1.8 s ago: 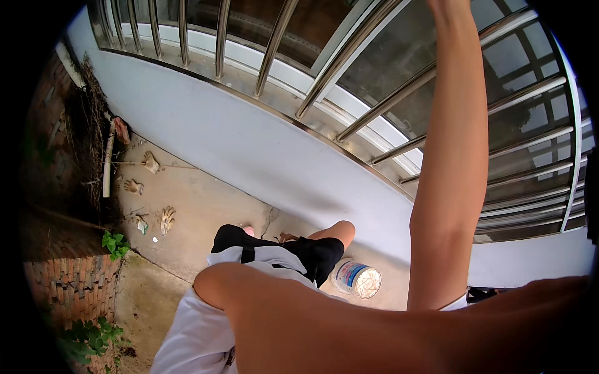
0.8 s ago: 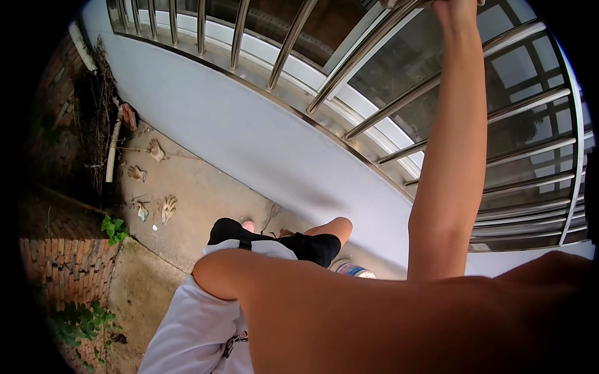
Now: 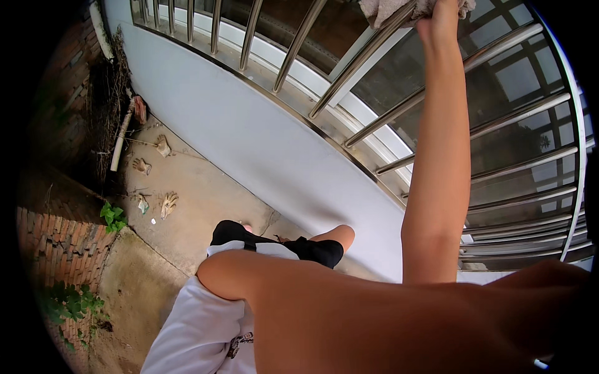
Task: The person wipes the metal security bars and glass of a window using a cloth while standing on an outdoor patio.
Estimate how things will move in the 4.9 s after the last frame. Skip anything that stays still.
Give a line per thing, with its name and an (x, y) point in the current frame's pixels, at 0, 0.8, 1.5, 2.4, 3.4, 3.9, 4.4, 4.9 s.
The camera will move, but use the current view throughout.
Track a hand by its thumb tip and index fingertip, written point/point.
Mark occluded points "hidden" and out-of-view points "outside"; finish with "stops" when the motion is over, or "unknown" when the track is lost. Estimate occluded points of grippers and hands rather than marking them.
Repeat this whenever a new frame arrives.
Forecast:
pale pink cloth with maroon stripes: (402, 10) (397, 22) outside (359, 80) (324, 235) (343, 256) (304, 296) (277, 289)

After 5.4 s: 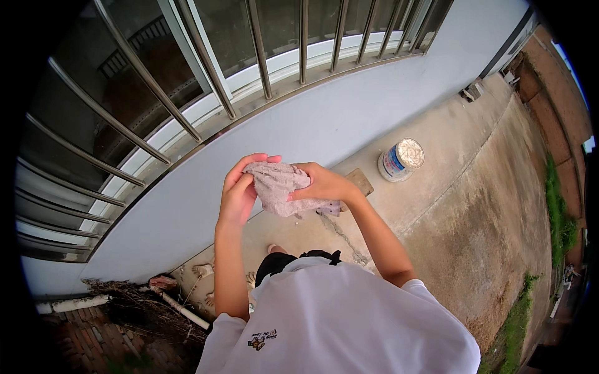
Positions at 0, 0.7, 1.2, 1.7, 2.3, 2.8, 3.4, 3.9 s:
pale pink cloth with maroon stripes: (284, 188) (200, 187) (133, 12) (103, 26) (95, 26) (105, 27) (161, 109) (197, 148)
left hand: (252, 175)/(266, 155) (180, 173)/(176, 158) (85, 82)/(110, 68) (77, 97)/(98, 100) (77, 99)/(98, 100) (80, 100)/(99, 100) (77, 98)/(94, 97) (75, 103)/(92, 104)
right hand: (289, 200)/(281, 168) (216, 183)/(203, 182) outside (91, 25)/outside unknown

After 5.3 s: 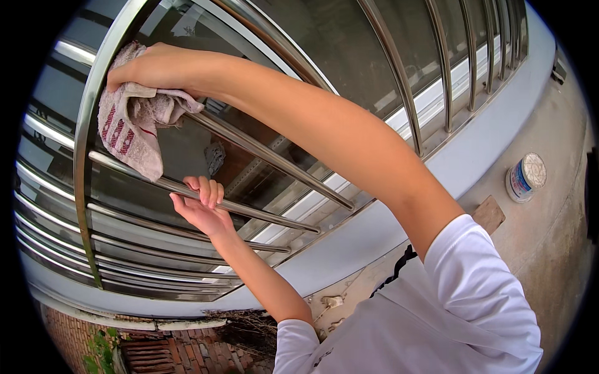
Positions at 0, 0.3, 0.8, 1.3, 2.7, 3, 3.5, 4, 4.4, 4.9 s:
pale pink cloth with maroon stripes: (139, 117) (145, 126) (293, 194) (338, 208) (190, 195) (172, 184) (161, 176) (130, 161) (206, 195) (304, 229)
left hand: (170, 191)/(195, 189) (163, 189)/(186, 185) (162, 190)/(186, 186) (170, 188)/(195, 186) (203, 178)/(211, 171) (206, 178)/(200, 160) (201, 169)/(208, 162) (185, 175)/(209, 173) (155, 238)/(165, 230) (168, 219)/(196, 221)
right hand: (111, 93)/(120, 96) (118, 104)/(134, 107) (283, 189)/(288, 180) (336, 208)/(339, 190) (137, 183)/(145, 175) (149, 180)/(150, 151) (146, 181)/(137, 137) (100, 156)/(105, 147) (191, 188)/(192, 184) (296, 227)/(296, 210)

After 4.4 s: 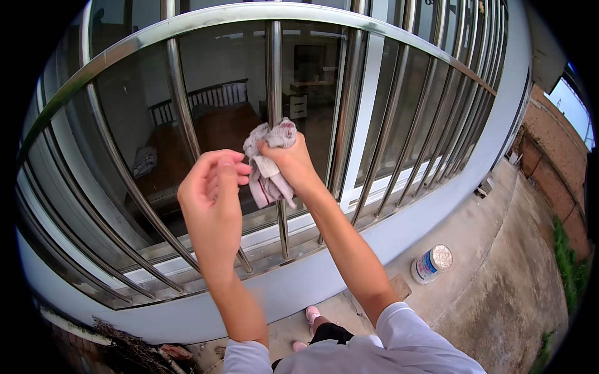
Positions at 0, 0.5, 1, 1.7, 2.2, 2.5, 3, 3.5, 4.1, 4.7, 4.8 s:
pale pink cloth with maroon stripes: (270, 161) (286, 245) (255, 79) (260, 93) (281, 242) (280, 252) (322, 244) (277, 251) (283, 235) (289, 258) (293, 261)
left hand: (227, 156)/(234, 158) (187, 160)/(215, 184) (179, 161)/(211, 182) (177, 157)/(206, 179) (181, 156)/(209, 177) (180, 153)/(207, 175) (182, 155)/(210, 173) stops
right hand: (259, 146)/(260, 143) (279, 241)/(284, 226) (245, 36)/(255, 37) (249, 36)/(252, 44) (270, 233)/(275, 228) (272, 246)/(275, 235) (324, 233)/(324, 224) (281, 259)/(289, 232) (279, 212)/(274, 216) (291, 249)/(292, 241) (294, 252)/(293, 244)

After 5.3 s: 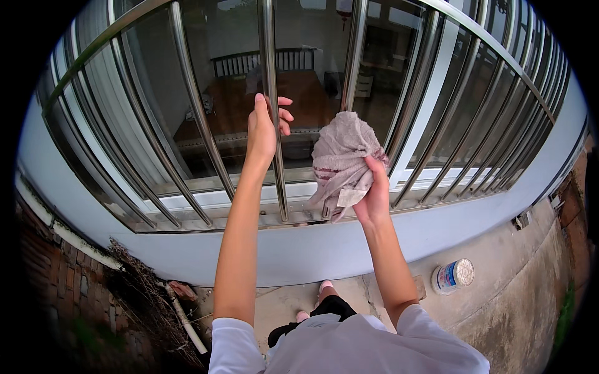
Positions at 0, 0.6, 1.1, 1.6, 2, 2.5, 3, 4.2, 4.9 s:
pale pink cloth with maroon stripes: (344, 164) (262, 52) (265, 42) (253, 24) (279, 28) (254, 29) (259, 31) (278, 216) (252, 25)
left hand: (256, 94)/(285, 107) (205, 109)/(211, 112) (213, 115)/(211, 125) (211, 121)/(212, 128) (213, 127)/(213, 130) (216, 139)/(211, 129) (219, 125)/(220, 125) (215, 122)/(213, 122) (211, 120)/(210, 124)
right hand: (367, 154)/(352, 139) (241, 35)/(269, 18) (263, 16)/outside outside outside/(252, 6) outside/(239, 1) outside/(257, 4) (277, 215)/(287, 198) outside

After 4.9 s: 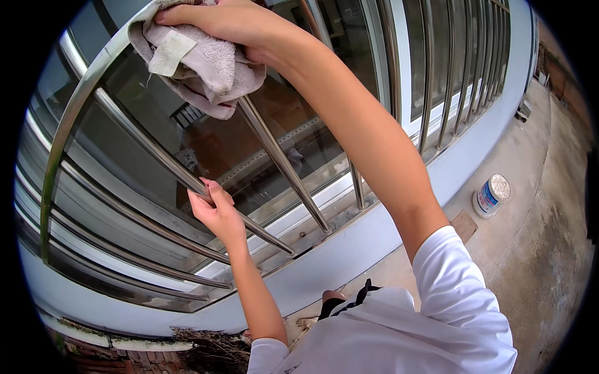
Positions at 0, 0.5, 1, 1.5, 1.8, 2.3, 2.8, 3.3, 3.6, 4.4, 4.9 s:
pale pink cloth with maroon stripes: (198, 61) (281, 178) (318, 228) (343, 227) (265, 147) (131, 139) (136, 134) (134, 149) (156, 166) (284, 254) (277, 254)
left hand: (210, 178)/(211, 181) (209, 168)/(209, 172) (210, 173)/(209, 176) (218, 180)/(214, 181) (222, 188)/(210, 182) (157, 197)/(158, 202) (156, 206)/(158, 210) (154, 205)/(156, 208) (151, 206)/(155, 212) (152, 202)/(155, 207) (153, 210)/(159, 215)

